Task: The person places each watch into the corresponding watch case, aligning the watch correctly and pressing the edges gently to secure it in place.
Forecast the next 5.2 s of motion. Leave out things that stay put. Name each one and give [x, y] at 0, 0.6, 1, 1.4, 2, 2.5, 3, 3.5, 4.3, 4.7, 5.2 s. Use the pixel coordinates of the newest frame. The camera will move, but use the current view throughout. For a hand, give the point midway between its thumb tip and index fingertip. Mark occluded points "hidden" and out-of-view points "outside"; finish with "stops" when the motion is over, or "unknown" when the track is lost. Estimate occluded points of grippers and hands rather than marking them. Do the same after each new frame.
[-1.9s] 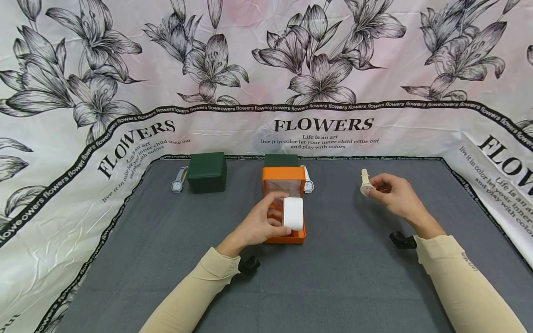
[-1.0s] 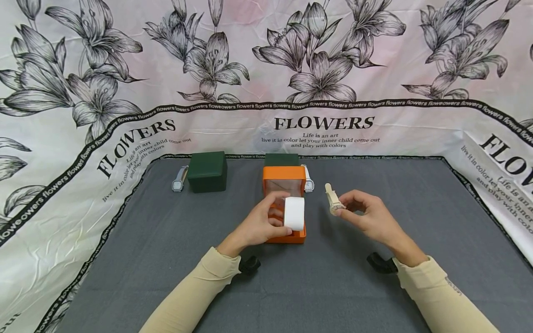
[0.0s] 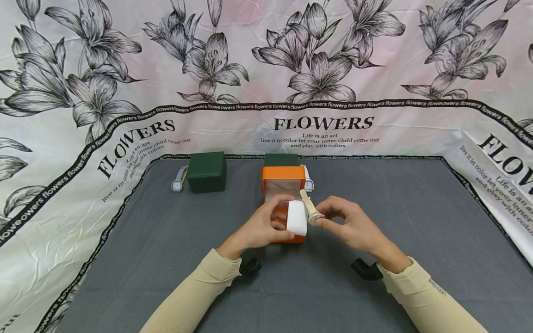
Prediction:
cream-strapped wristwatch: [315, 216] [311, 219] [310, 219] [309, 219] [309, 217] [304, 218] [306, 218] [307, 216] [307, 224] stops
white watch cushion: [297, 217] [295, 212] [294, 211] [293, 210] [292, 209] [289, 208] [291, 208] [291, 206] [297, 211] [297, 213] [298, 215]
left hand: [300, 216] [297, 211] [297, 211] [296, 210] [295, 210] [294, 209] [296, 207] [295, 206] [300, 209] [300, 212] [301, 215]

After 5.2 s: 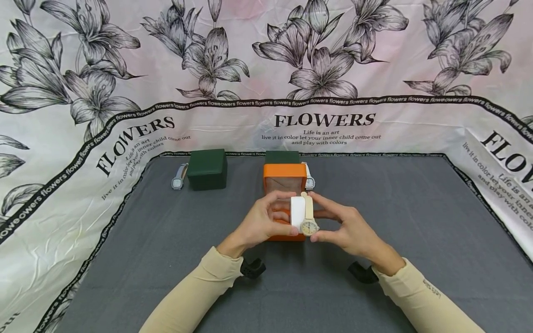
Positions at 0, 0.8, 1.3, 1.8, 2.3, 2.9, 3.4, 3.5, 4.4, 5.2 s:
white watch cushion: [300, 213] [303, 216] [302, 216] [303, 218] [305, 220] [305, 219] [306, 219] [305, 218] [308, 223] [303, 212]
left hand: [303, 213] [306, 216] [303, 215] [305, 216] [305, 217] [306, 217] [307, 218] [306, 217] [309, 222] [304, 213]
right hand: [316, 216] [315, 219] [314, 220] [314, 223] [312, 222] [314, 218] [313, 220] [314, 221] [311, 224] [314, 227]

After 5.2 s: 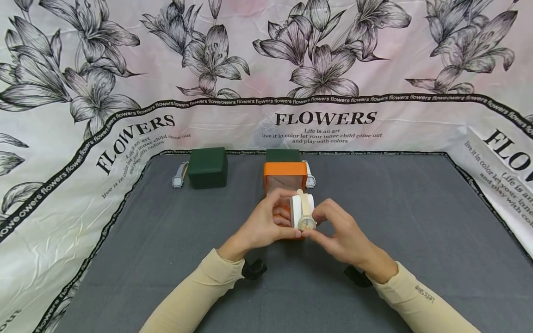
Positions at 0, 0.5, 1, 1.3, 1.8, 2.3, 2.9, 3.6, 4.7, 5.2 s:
cream-strapped wristwatch: [306, 222] [305, 220] [308, 213] [307, 213] [306, 212] [304, 213] [302, 212] [289, 212] stops
white watch cushion: [303, 212] [303, 212] [305, 213] [304, 213] [304, 213] [304, 212] [301, 212] [289, 213] [286, 215] [286, 216]
left hand: [305, 213] [305, 215] [308, 215] [307, 214] [306, 214] [305, 213] [304, 211] [292, 212] stops
right hand: [314, 227] [313, 227] [318, 217] [318, 214] [318, 214] [315, 207] [311, 203] [298, 204] [295, 214] [295, 216]

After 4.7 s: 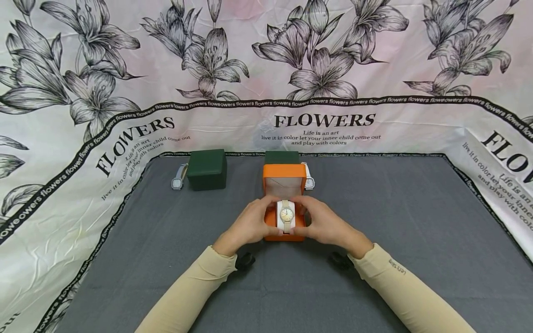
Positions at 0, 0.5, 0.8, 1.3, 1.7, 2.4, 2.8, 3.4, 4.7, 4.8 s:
orange watch box: [285, 203] [285, 203] [285, 203] [285, 203] [285, 203] [285, 204] [285, 205] [285, 211] stops
left hand: [289, 216] [290, 216] [287, 214] [284, 214] [274, 221] [276, 224] stops
right hand: [295, 216] [294, 217] [293, 216] [297, 212] [310, 181] [305, 172] [305, 175] [307, 193] [307, 214] [308, 215]

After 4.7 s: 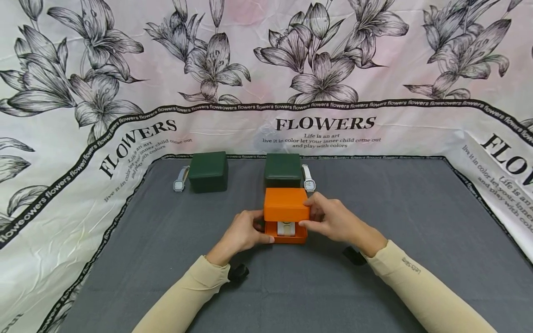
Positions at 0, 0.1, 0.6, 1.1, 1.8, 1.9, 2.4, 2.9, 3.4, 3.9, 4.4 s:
orange watch box: [286, 216] [286, 216] [286, 216] [287, 217] [287, 217] [287, 217] [287, 217] [287, 217] [295, 218] [319, 218] [345, 213]
left hand: [280, 225] [280, 224] [280, 223] [278, 224] [279, 225] [279, 225] [278, 224] [278, 223] [286, 224] [310, 225] [335, 220]
right hand: [308, 216] [309, 218] [307, 222] [305, 225] [306, 227] [306, 227] [310, 217] [307, 220] [314, 220] [338, 221] [365, 214]

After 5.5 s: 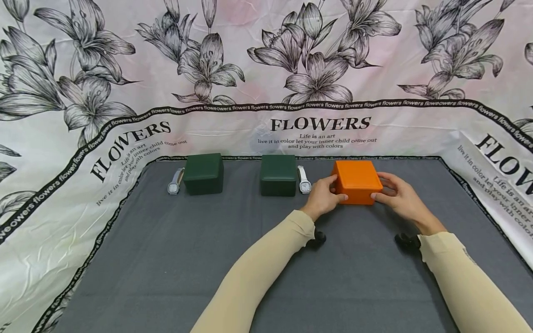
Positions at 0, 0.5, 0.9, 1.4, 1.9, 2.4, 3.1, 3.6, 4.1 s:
left hand: [347, 184] [346, 177] [346, 175] [345, 178] [339, 187] [329, 193] [289, 188] [271, 182] [269, 181]
right hand: [378, 182] [376, 176] [375, 173] [378, 176] [379, 186] [348, 195] [313, 187] [306, 179] [299, 179]

